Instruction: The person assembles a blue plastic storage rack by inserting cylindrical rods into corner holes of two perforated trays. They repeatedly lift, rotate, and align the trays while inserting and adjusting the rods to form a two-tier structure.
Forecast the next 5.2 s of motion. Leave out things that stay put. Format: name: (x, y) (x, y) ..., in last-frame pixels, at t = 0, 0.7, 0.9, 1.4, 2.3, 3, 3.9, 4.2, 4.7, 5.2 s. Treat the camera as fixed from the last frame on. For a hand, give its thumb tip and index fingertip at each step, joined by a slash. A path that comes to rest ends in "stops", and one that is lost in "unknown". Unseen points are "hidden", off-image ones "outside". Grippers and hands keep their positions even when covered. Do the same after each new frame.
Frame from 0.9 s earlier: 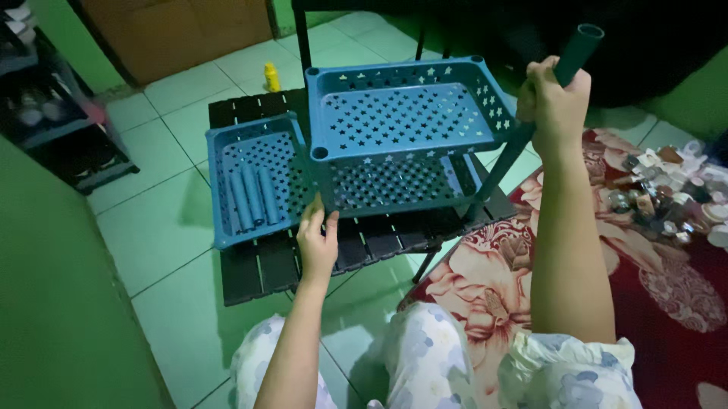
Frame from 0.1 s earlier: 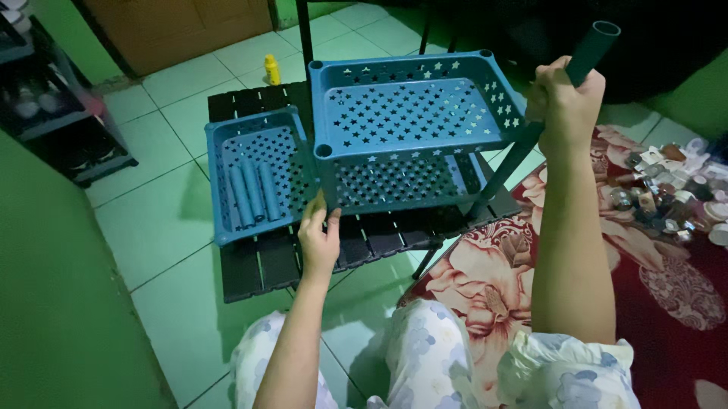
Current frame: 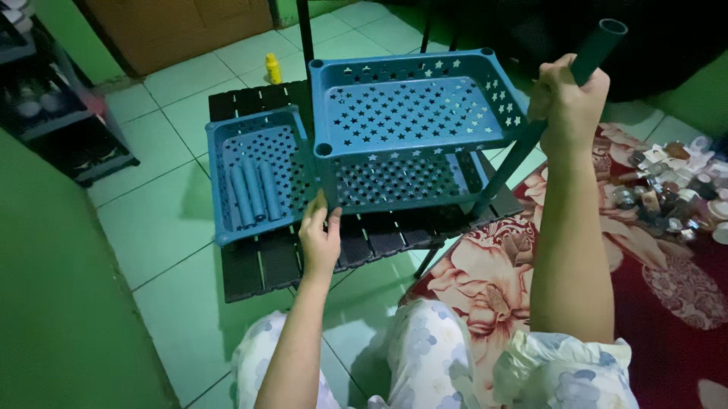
blue two-tier plastic rack: (409, 130) (410, 128) (417, 123) (424, 130) (424, 130) (431, 130) (433, 128) (436, 128) (422, 119) (431, 88)
blue plastic rod: (578, 72) (576, 69) (579, 69) (593, 95) stops
blue plastic rod: (270, 191) (270, 191) (270, 191) (270, 191) (259, 170) (379, 77) (348, 89) (354, 86) (339, 91) (361, 113)
left hand: (337, 209)/(327, 201) (337, 211)/(322, 191) (339, 218)/(310, 193) (216, 240)/(192, 230) (249, 238)/(223, 217) (347, 234)/(332, 206) (343, 228)/(334, 201) (345, 230)/(336, 203) (318, 200)/(283, 172) (358, 80)/(346, 56)
right hand: (546, 66)/(549, 81) (547, 65)/(547, 85) (557, 57)/(569, 63) (329, 158)/(332, 143) (265, 199)/(277, 179) (361, 52)/(365, 67) (318, 98)/(325, 105) (320, 103)/(324, 103) (395, 117)/(412, 131) (413, 116)/(426, 133)

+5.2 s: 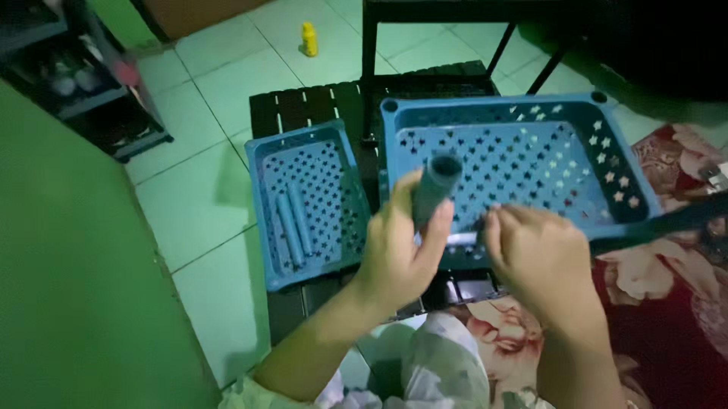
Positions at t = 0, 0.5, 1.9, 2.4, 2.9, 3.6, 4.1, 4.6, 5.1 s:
blue two-tier plastic rack: (506, 176) (499, 179) (519, 196) (525, 194) (524, 193) (521, 190) (517, 191) (514, 194) (519, 191)
blue plastic rod: (432, 199) (418, 227) (453, 256) (453, 263) (454, 267) (463, 253) (457, 264) (453, 266) (461, 264)
left hand: (445, 208)/(431, 176) (421, 227)/(423, 213) (418, 241)/(445, 221) (425, 243)/(445, 220) (425, 237)/(446, 216) (427, 236)/(445, 215) (424, 237)/(444, 217) (424, 237)/(444, 217) (411, 235)/(448, 202)
right hand: (489, 217)/(498, 225) (451, 231)/(467, 210) (443, 241)/(451, 238) (464, 233)/(446, 249) (460, 235)/(445, 250) (460, 219)/(459, 233) (461, 230)/(448, 250) (461, 230)/(448, 249) (449, 231)/(459, 242)

